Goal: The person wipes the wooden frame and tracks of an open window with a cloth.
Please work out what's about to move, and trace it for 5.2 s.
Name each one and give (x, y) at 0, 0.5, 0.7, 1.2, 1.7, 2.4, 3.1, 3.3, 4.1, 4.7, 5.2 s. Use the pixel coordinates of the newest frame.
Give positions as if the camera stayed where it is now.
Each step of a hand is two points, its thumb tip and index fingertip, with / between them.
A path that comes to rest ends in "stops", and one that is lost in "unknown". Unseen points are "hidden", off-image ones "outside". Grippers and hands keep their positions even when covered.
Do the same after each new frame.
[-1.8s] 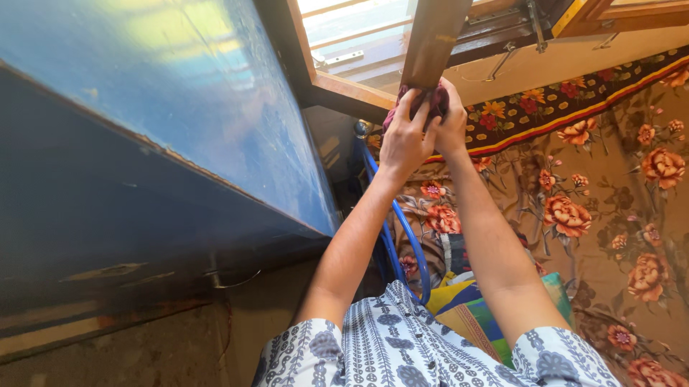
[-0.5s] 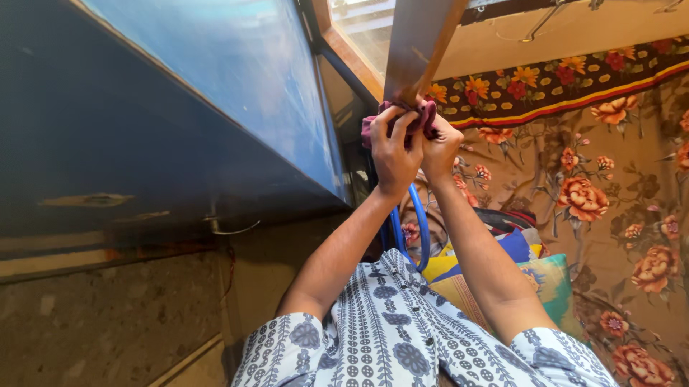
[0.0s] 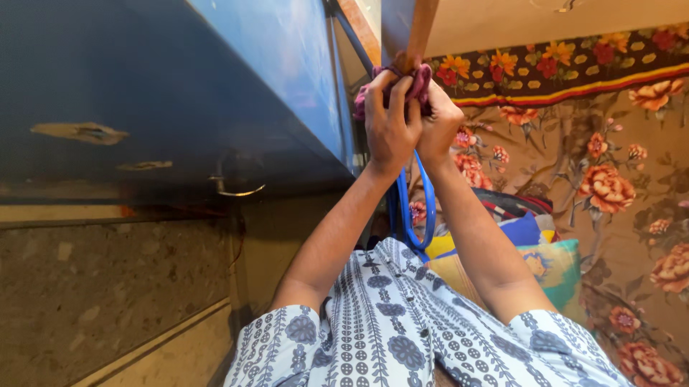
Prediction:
maroon cloth: (394, 88) (366, 82) (358, 82) (346, 104) (344, 129) (354, 116) (359, 116) (359, 112) (365, 89) (366, 96) (371, 88)
wood-framed glass window shutter: (396, 30) (366, 39) (360, 35) (330, 50) (312, 61) (353, 56) (357, 28) (362, 4) outside outside outside
left hand: (413, 93)/(408, 75) (425, 96)/(386, 65) (429, 101)/(376, 58) (416, 135)/(366, 90) (422, 163)/(378, 111) (412, 158)/(371, 113) (406, 159)/(366, 105) (413, 160)/(368, 106) (420, 150)/(369, 90) (425, 149)/(379, 91) (433, 144)/(385, 81)
right hand: (411, 89)/(421, 73) (374, 84)/(379, 77) (365, 83)/(373, 73) (351, 114)/(363, 103) (352, 150)/(367, 139) (356, 120)/(385, 105) (372, 128)/(377, 102) (374, 130)/(380, 102) (373, 107)/(380, 81) unknown

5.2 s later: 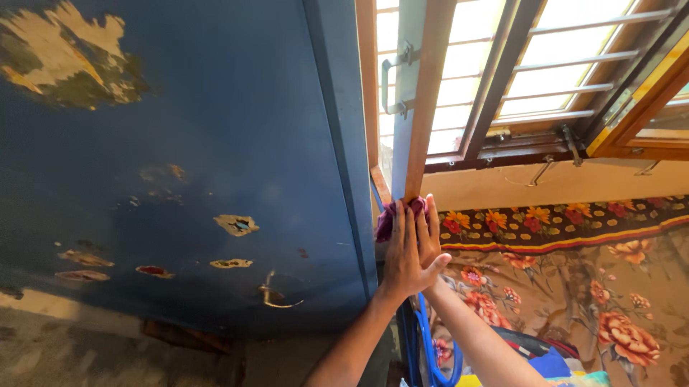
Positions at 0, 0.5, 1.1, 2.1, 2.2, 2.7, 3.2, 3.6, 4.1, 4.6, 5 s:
maroon cloth: (397, 215) (403, 197) (410, 211) (420, 197) (415, 205) (413, 203) (415, 209) (421, 197) (412, 221) (417, 211) (421, 206)
wood-framed glass window shutter: (409, 97) (416, 74) (430, 85) (426, 104) (422, 109) (422, 119) (418, 131) (422, 129) (417, 111) (426, 76) (430, 88)
left hand: (451, 260)/(408, 210) (462, 243)/(421, 191) (462, 257)/(426, 206) (464, 242)/(431, 192) (463, 249)/(431, 202) (468, 249)/(430, 196) (465, 253)/(429, 199) (470, 245)/(434, 189) (458, 260)/(425, 216) (464, 251)/(431, 204) (469, 249)/(434, 200)

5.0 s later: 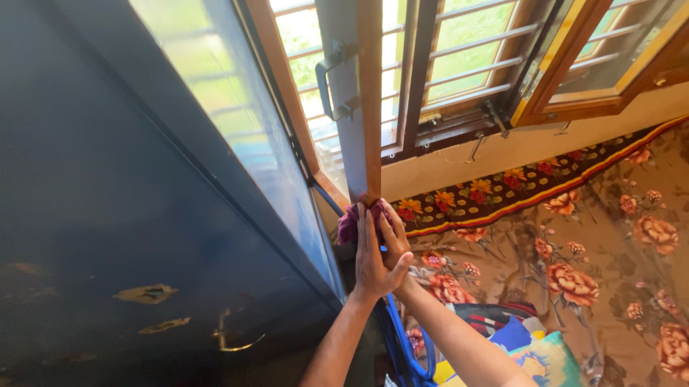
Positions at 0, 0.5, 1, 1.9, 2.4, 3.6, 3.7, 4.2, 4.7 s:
maroon cloth: (357, 221) (365, 228) (363, 229) (367, 203) (371, 206) (368, 165) (374, 161) (374, 166) (363, 159)
wood-framed glass window shutter: (338, 99) (344, 112) (345, 136) (350, 143) (345, 142) (336, 124) stops
left hand: (413, 255)/(369, 212) (416, 260)/(376, 217) (415, 260)/(375, 216) (423, 241)/(379, 189) (421, 243)/(385, 195) (395, 192)/(357, 157) (407, 189)/(366, 151) (412, 190)/(368, 155) (408, 181)/(369, 145)

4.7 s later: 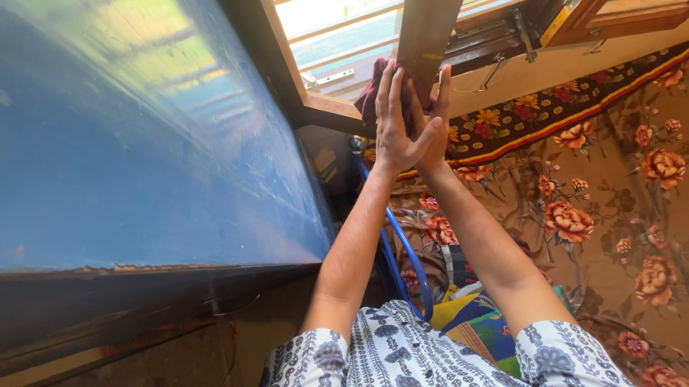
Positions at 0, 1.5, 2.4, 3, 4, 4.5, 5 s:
maroon cloth: (383, 91) (398, 88) (371, 83) (329, 98) (337, 98) (325, 100) (354, 108)
wood-framed glass window shutter: (353, 45) (343, 57) (329, 64) (322, 72) (319, 77) (323, 64) outside
left hand: (438, 120)/(395, 73) (436, 110)/(392, 64) (397, 109)/(355, 81) (348, 116)/(307, 102) (375, 119)/(330, 92) (352, 121)/(305, 106) (376, 127)/(341, 108)
right hand: (406, 104)/(411, 80) (422, 86)/(432, 91) (379, 91)/(387, 81) (332, 118)/(329, 105) (350, 110)/(347, 90) (331, 122)/(322, 102) (354, 125)/(350, 105)

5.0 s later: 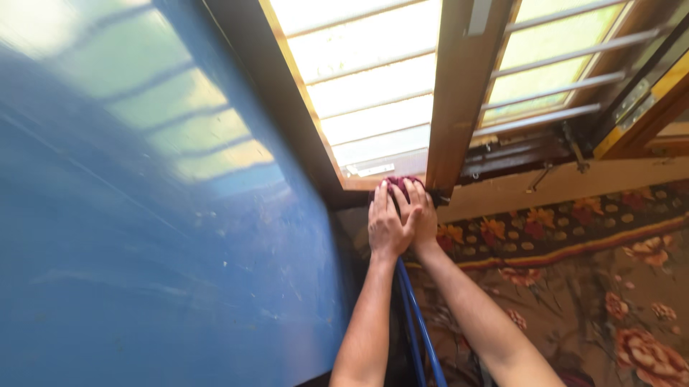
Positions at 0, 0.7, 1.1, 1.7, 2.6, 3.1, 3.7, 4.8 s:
maroon cloth: (398, 187) (389, 185) (386, 184) (370, 175) (387, 177) (374, 178) (380, 177) (354, 185)
wood-framed glass window shutter: (372, 92) (371, 92) (368, 97) (374, 109) (369, 90) (380, 95) (372, 99) (378, 121)
left hand: (420, 207)/(386, 186) (409, 207)/(378, 185) (410, 196)/(377, 178) (385, 189)/(348, 181) (412, 188)/(377, 173) (381, 180)/(352, 178) (393, 187)/(371, 176) (366, 199)/(349, 192)
right hand: (397, 201)/(395, 182) (388, 204)/(385, 185) (391, 199)/(387, 178) (376, 195)/(364, 178) (394, 189)/(396, 169) (379, 191)/(374, 172) (383, 193)/(381, 176) (359, 200)/(352, 191)

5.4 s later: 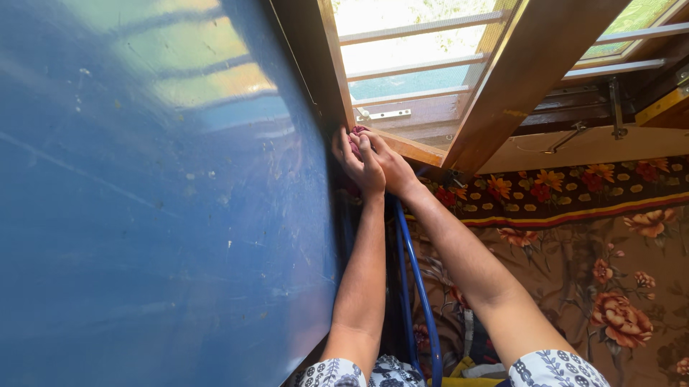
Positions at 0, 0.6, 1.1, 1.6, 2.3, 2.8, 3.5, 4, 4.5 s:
maroon cloth: (357, 138) (416, 146) (478, 195) (514, 179) (453, 226) (387, 246) (380, 263) (377, 265) (380, 278)
wood-framed glass window shutter: (420, 75) (422, 74) (428, 106) (426, 137) (416, 175) (356, 190) (383, 208) (371, 246) hidden
left hand: (361, 139)/(344, 128) (424, 162)/(404, 143) (502, 216)/(498, 175) (552, 227)/(553, 177) (518, 289)/(488, 217) (460, 310)/(417, 251) (447, 311)/(416, 254) (454, 317)/(418, 255) (444, 321)/(414, 267)
right hand: (364, 160)/(348, 141) (408, 164)/(408, 151) (492, 190)/(500, 175) (500, 188)/(504, 170) (457, 232)/(460, 214) (392, 249)/(396, 233) (390, 256)/(398, 241) (392, 267)/(400, 249) (395, 291)/(400, 268)

